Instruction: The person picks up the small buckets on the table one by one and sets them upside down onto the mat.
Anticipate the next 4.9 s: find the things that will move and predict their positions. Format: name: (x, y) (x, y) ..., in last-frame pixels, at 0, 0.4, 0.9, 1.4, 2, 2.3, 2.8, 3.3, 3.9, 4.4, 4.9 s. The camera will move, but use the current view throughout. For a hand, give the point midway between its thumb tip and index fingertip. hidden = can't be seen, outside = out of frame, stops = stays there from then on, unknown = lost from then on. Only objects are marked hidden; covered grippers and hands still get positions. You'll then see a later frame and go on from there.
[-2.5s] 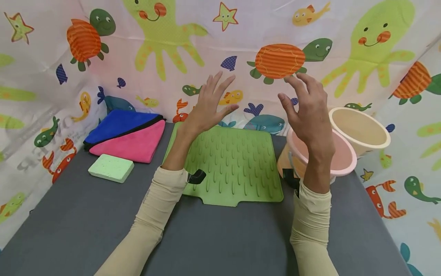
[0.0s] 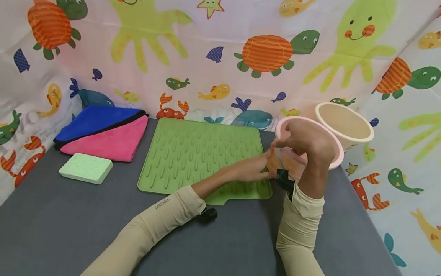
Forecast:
pink plastic bucket: (303, 151) (303, 152) (306, 147) (294, 119) (268, 118) (258, 97) (229, 80) (226, 79) (234, 65) (237, 63) (229, 63)
left hand: (277, 156) (276, 159) (278, 155) (271, 132) (258, 112) (245, 96) (191, 66) (178, 69) (193, 62) (195, 64) (177, 62)
right hand: (285, 147) (287, 149) (293, 141) (283, 127) (252, 110) (251, 102) (282, 76) (272, 82) (270, 79) (277, 80) (269, 83)

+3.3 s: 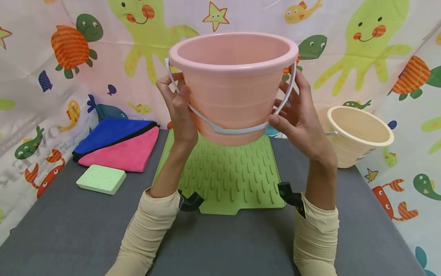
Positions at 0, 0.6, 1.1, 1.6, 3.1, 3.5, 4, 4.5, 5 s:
pink plastic bucket: (233, 88) (240, 74) (243, 72) (235, 72) (235, 64) (232, 75) (232, 96) (233, 101) (226, 99)
left hand: (185, 81) (200, 74) (202, 75) (184, 75) (198, 94) (197, 102) (205, 121) (209, 111) (198, 104)
right hand: (279, 89) (277, 86) (284, 86) (276, 90) (274, 94) (273, 93) (265, 96) (264, 100) (250, 112)

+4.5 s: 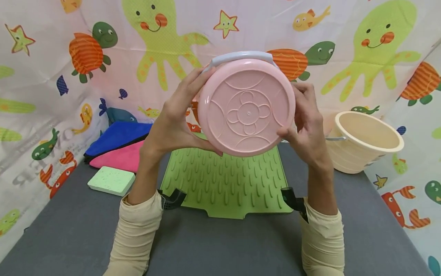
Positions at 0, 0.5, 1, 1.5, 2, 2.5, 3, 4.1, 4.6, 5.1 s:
pink plastic bucket: (245, 106) (238, 105) (230, 111) (221, 119) (210, 136) (201, 145) (197, 150) stops
left hand: (221, 116) (211, 109) (206, 105) (197, 101) (191, 113) (189, 125) (189, 131) (194, 133) (197, 139) (198, 137)
right hand: (276, 105) (262, 117) (257, 112) (246, 109) (229, 124) (218, 133) (214, 138) (218, 141) stops

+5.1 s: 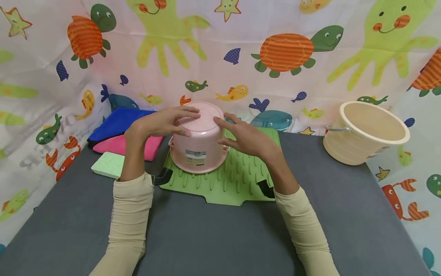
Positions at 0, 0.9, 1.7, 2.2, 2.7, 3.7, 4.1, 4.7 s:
right hand: (218, 131) (219, 132) (220, 134) (229, 132) (239, 127) (274, 115) (291, 111) (306, 111)

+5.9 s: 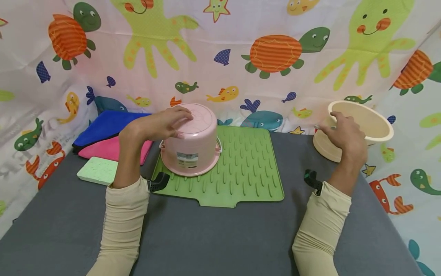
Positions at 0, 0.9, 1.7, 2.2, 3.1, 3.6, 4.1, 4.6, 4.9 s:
cream plastic bucket: (353, 132) (351, 134) (341, 140) (331, 144) (320, 150) (319, 151) (317, 152) (316, 152) (313, 148)
right hand: (325, 118) (329, 122) (318, 126) (306, 132) (297, 140) (310, 156) (305, 158) (303, 157) (310, 140)

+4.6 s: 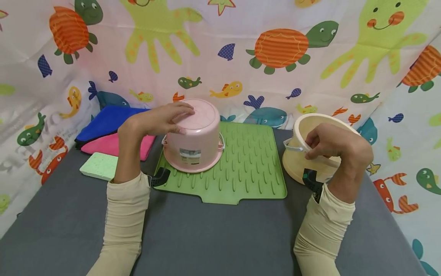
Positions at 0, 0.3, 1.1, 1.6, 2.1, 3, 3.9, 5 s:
cream plastic bucket: (322, 150) (319, 146) (314, 105) (303, 87) (291, 85) (280, 82) (277, 73) (279, 72)
left hand: (192, 123) (192, 123) (208, 121) (259, 121) (258, 116) (246, 104) (242, 92) (249, 103)
right hand: (307, 155) (315, 138) (324, 102) (309, 95) (280, 101) (315, 94) (305, 104) (306, 91)

